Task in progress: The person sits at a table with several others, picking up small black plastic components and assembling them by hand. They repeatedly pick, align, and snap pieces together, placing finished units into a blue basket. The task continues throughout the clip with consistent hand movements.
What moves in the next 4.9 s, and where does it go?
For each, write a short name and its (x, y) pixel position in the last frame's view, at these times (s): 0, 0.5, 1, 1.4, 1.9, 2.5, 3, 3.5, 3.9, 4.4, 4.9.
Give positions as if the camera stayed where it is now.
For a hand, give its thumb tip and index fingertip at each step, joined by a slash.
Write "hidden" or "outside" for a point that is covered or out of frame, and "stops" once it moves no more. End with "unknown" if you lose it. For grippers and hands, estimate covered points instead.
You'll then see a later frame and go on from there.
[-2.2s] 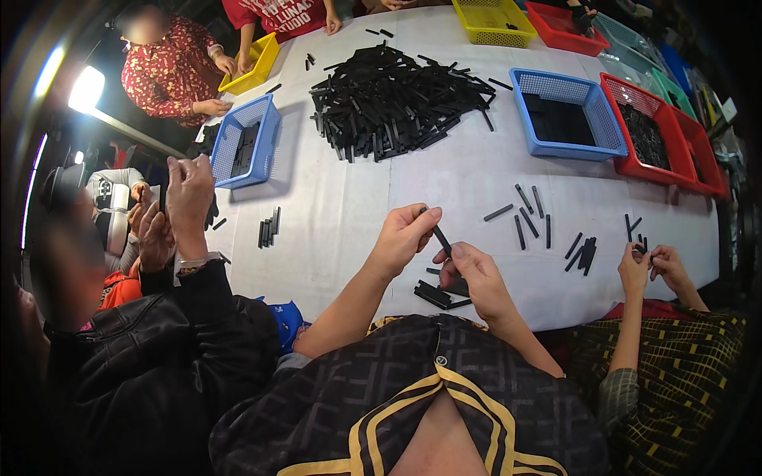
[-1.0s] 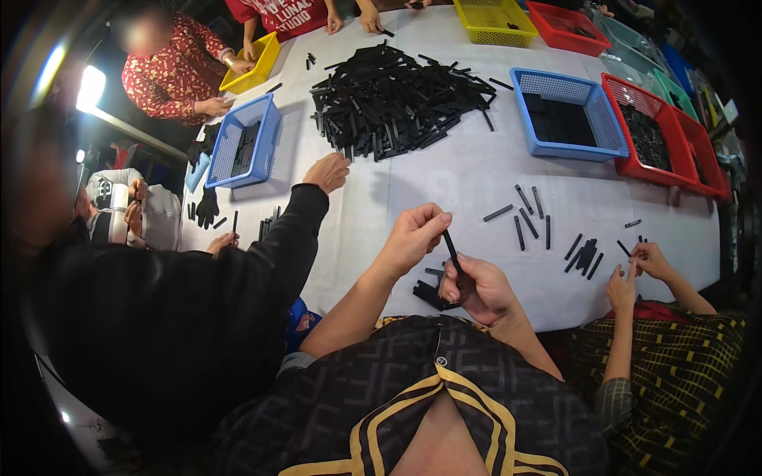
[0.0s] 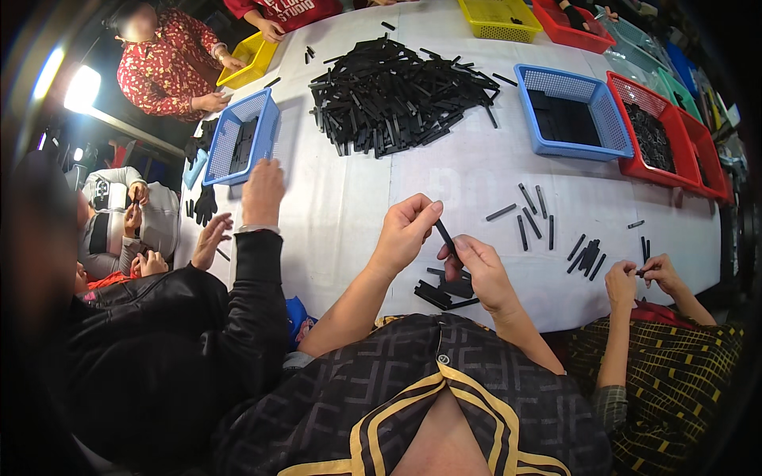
black plastic strip: (446, 239) (479, 229) (502, 178) (498, 182) stops
black plastic strip: hidden hidden hidden (426, 144) (439, 160) (466, 218) (424, 217) (442, 243) (431, 241) stops
left hand: (439, 205)/(435, 223) (423, 201)/(421, 215) (425, 152)/(412, 139) (422, 154)/(413, 151) (433, 173)/(424, 175) (446, 228)/(441, 235) (410, 191)/(411, 209) (434, 214)/(427, 233) (415, 203)/(414, 223) (420, 216)/(421, 238) (402, 203)/(403, 229)
right hand: (458, 241)/(444, 258) (485, 240)/(486, 251) (507, 189)/(511, 189) (498, 190)/(498, 186) (456, 228)/(469, 203) (464, 220)/(455, 235) (457, 245)/(458, 272) (451, 248)/(448, 267) (459, 247)/(445, 264) (441, 256)/(439, 266) (443, 258)/(443, 269)

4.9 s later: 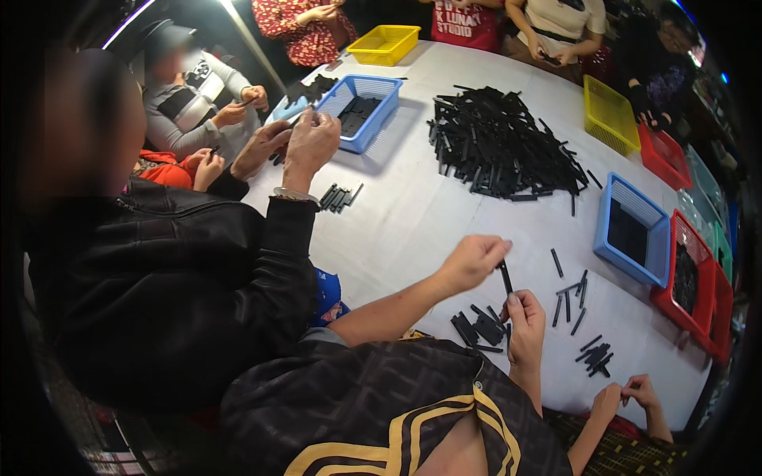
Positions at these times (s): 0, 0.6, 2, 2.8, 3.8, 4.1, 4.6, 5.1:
black plastic strip: (506, 277) (517, 287) (517, 299) hidden (519, 326) (518, 315) (513, 305) (518, 284)
left hand: (502, 237)/(490, 258) (520, 263)/(508, 280) (519, 264)/(519, 285) (524, 290)/(517, 297) (522, 298)/(515, 304) (521, 301)/(517, 304) (517, 291)/(512, 296) (515, 260)/(509, 267)
right hand: (511, 297)/(506, 306) (517, 303)/(513, 311) (523, 296)/(505, 303) (481, 368)/(479, 363) (520, 333)/(507, 332) (524, 318)/(508, 317) (516, 315)/(505, 324) (534, 303)/(513, 309)

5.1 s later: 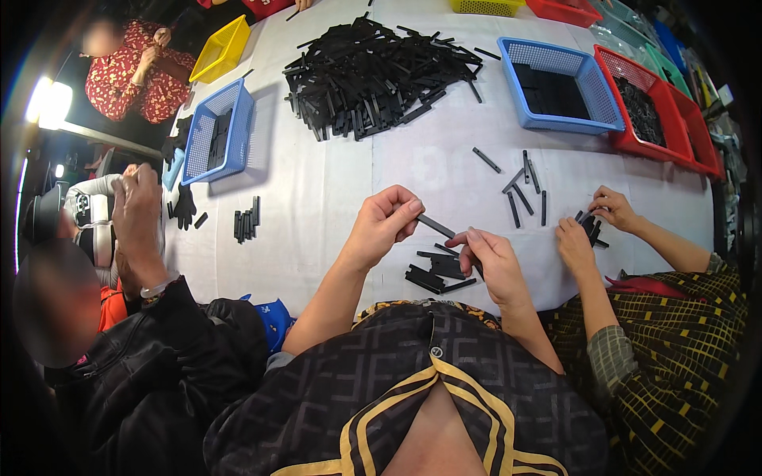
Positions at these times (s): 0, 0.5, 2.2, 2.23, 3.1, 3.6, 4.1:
black plastic strip: (436, 226) (441, 233) (480, 197) stops
black plastic strip: hidden hidden (414, 193) (419, 198) (441, 244) (451, 260) (438, 244)
left hand: (419, 201)/(418, 211) (421, 207)/(423, 215) (420, 184)/(408, 189) (425, 191)/(414, 196) (411, 185)/(417, 210) (441, 218)/(434, 242) (428, 215)/(422, 239)
right hand: (470, 231)/(452, 248) (472, 228)/(444, 247) (453, 221)/(456, 211) (449, 224)/(451, 215) (458, 253)/(458, 277) (455, 244)/(452, 270) (449, 250)/(448, 273)

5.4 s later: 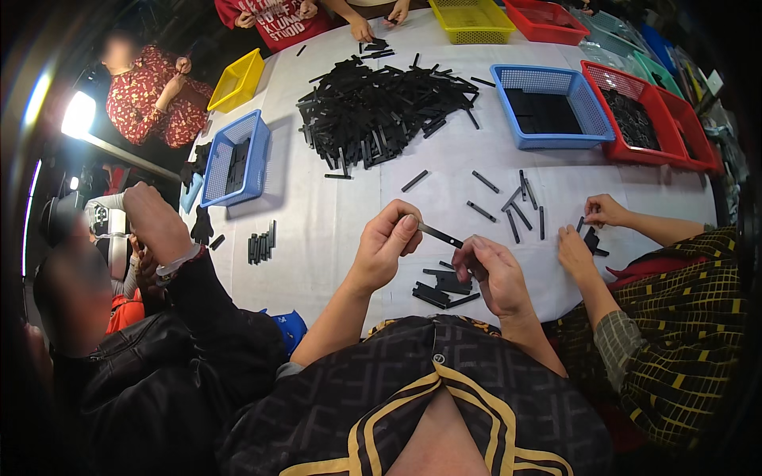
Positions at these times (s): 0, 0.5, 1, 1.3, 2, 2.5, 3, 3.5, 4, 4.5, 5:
black plastic strip: (439, 234) (437, 237) (485, 238) (483, 232) (477, 215) stops
black plastic strip: (414, 181) (414, 181) (414, 181) (414, 181) (481, 216) (458, 237) (437, 247) (436, 254) (444, 256) (421, 240) (433, 247)
left hand: (412, 217)/(416, 230) (409, 216)/(422, 225) (395, 196)/(394, 209) (406, 193)/(395, 187) (468, 237)/(460, 230) (459, 228)/(452, 240) (419, 217)/(416, 232) (387, 201)/(394, 221) (419, 222)/(420, 243) (393, 210)/(401, 236) (423, 232)/(422, 242)
right hand: (476, 241)/(460, 262) (457, 250)/(450, 263) (494, 251)/(493, 260) (492, 242)/(496, 245) (486, 211)/(474, 218) (459, 245)/(456, 255) (462, 247)/(454, 265) (447, 269)/(451, 276) (457, 270)/(465, 275) (453, 254)/(448, 278) (446, 249)/(443, 274)

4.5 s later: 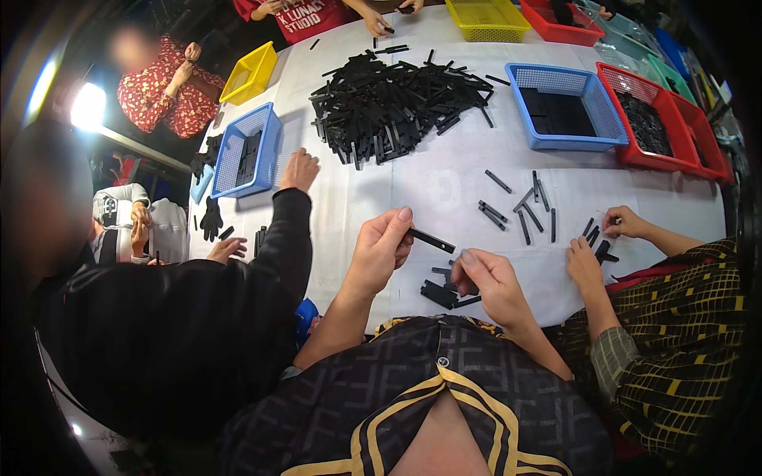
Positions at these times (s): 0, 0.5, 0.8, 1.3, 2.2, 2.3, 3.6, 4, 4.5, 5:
black plastic strip: (431, 240) (443, 248) (427, 229) (449, 231) (482, 205) hidden hidden hidden hidden hidden
black plastic strip: hidden hidden hidden hidden hidden hidden hidden (461, 227) (459, 233) (431, 219)
left hand: (403, 209)/(410, 236) (434, 233)/(432, 243) (398, 213)/(403, 226) (427, 227)/(422, 232) (407, 235)/(401, 241) (408, 236)/(401, 242) (411, 147)/(400, 152) (464, 230)/(452, 229) (465, 221)/(457, 233) (413, 194)/(411, 216)
right hand: (463, 257)/(457, 281) (457, 251)/(453, 276) (497, 246)/(495, 267) (464, 239)/(460, 243) (474, 203)/(488, 176) (495, 211)/(516, 189) (484, 233)/(499, 212) (468, 213)/(467, 210) (463, 233)/(457, 246) (500, 254)/(496, 273)

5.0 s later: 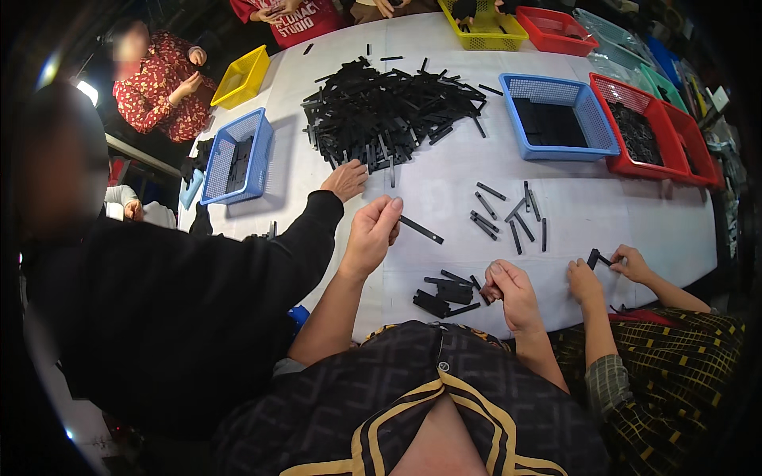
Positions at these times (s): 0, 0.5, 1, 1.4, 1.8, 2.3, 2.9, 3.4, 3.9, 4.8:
black plastic strip: (420, 230) (438, 246) (443, 247) (451, 260) (438, 259) (446, 268) (443, 265) (439, 268) (439, 261) (454, 232)
left hand: (403, 204)/(400, 227) (441, 233)/(429, 251) (450, 233)/(441, 251) (423, 219)/(436, 246) (417, 225)/(431, 246) (435, 229)/(435, 250) (427, 231)/(437, 250) (434, 235)/(441, 259) (440, 241)/(440, 260) (395, 248)/(390, 255)
right hand: (491, 266)/(487, 285) (455, 260)/(451, 277) (458, 262)/(452, 279) (452, 274)/(454, 274) (456, 278)/(442, 286) (464, 272)/(446, 287) (454, 276)/(442, 290) (443, 280)/(438, 295) (444, 278)/(442, 290) (459, 240)/(461, 231)

